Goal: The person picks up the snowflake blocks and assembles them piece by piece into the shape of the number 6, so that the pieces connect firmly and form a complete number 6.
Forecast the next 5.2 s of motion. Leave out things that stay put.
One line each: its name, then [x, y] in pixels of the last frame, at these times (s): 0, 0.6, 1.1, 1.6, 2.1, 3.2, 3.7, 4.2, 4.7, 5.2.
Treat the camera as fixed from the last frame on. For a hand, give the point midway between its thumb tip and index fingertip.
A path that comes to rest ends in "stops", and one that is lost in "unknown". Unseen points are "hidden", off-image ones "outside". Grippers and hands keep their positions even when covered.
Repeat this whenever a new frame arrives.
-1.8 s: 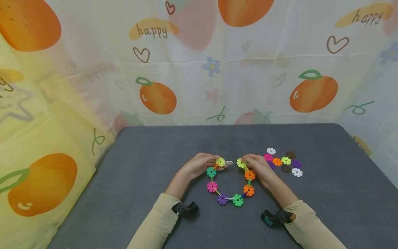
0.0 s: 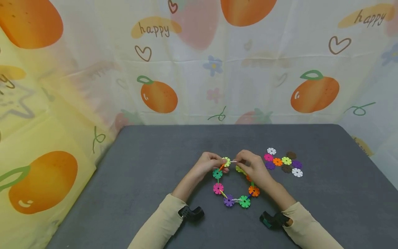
multicolored snowflake block ring: [236, 184] [235, 184] [232, 182] [231, 181] [231, 181] [222, 186] [228, 186] [233, 187] stops
white snowflake block: [234, 162] [234, 162] [241, 154] [235, 159] [233, 162] [235, 163] [234, 164] [235, 162] stops
right hand: [231, 164] [232, 164] [237, 154] [232, 160] [230, 164] [231, 165] [229, 165] [231, 166] [231, 163] [231, 161]

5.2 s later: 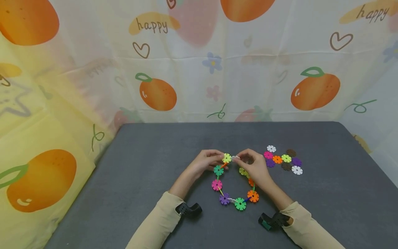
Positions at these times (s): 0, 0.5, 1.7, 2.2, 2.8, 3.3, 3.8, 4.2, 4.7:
yellow-green snowflake block: [227, 158] [224, 157] [235, 162] [236, 156] [236, 155] [239, 154] [237, 155] stops
left hand: [221, 156] [218, 157] [224, 164] [224, 158] [224, 158] [222, 157] [224, 160] stops
right hand: [230, 159] [236, 155] [230, 159] [232, 153] [233, 153] [237, 151] [234, 154] stops

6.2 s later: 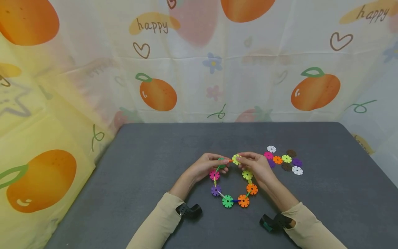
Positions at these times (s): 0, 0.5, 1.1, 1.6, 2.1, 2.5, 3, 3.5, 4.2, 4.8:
multicolored snowflake block ring: [233, 183] [233, 183] [229, 187] [225, 188] [226, 188] stops
white snowflake block: [242, 162] [242, 162] [242, 162] [240, 163] [236, 162] [233, 163] stops
yellow-green snowflake block: [236, 159] [235, 160] [228, 162] stops
right hand: [233, 156] [231, 159] [239, 170] [240, 162] [233, 162] [230, 165] [229, 167] [230, 162] [229, 166] [229, 166]

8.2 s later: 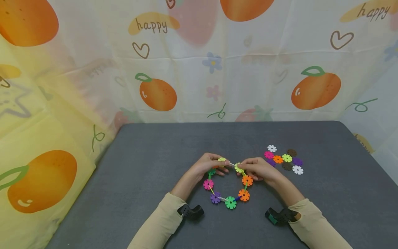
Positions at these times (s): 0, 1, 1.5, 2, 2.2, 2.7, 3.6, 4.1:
yellow-green snowflake block: [222, 160] [222, 159] [223, 162] [223, 161] [223, 159] [223, 159] [227, 158] [232, 160]
left hand: [226, 162] [226, 159] [225, 158] [226, 160] [228, 162] [227, 161] [220, 156] [210, 159]
right hand: [234, 168] [234, 164] [234, 163] [235, 163] [234, 165] [234, 165] [236, 163] [244, 166]

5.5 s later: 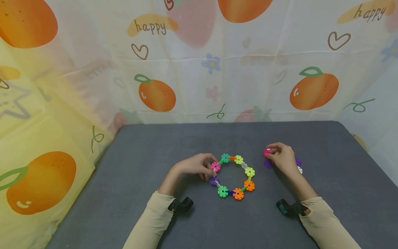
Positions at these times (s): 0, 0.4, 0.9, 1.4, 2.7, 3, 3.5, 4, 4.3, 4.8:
multicolored snowflake block ring: [232, 177] [235, 178] [235, 182] [229, 181] [230, 187] [230, 189] [232, 188] [228, 185] stops
white snowflake block: [244, 166] [250, 171] [252, 178] [246, 182] [248, 194] [246, 198] [248, 197] [246, 189] [245, 188] [244, 186]
yellow-green snowflake block: [238, 160] [246, 164] [248, 169] [246, 174] [250, 185] [250, 189] [251, 188] [247, 181] [245, 179] [245, 177]
pink snowflake block: [267, 152] [249, 157] [245, 162] [245, 164] [237, 162] [238, 165] [238, 163] [231, 162] [229, 161] [227, 160]
left hand: [213, 168] [215, 162] [217, 165] [216, 159] [225, 165] [227, 165] [228, 164] [223, 161] stops
right hand: [260, 152] [243, 158] [241, 161] [240, 161] [235, 163] [236, 165] [236, 163] [250, 148] [259, 146] [262, 155]

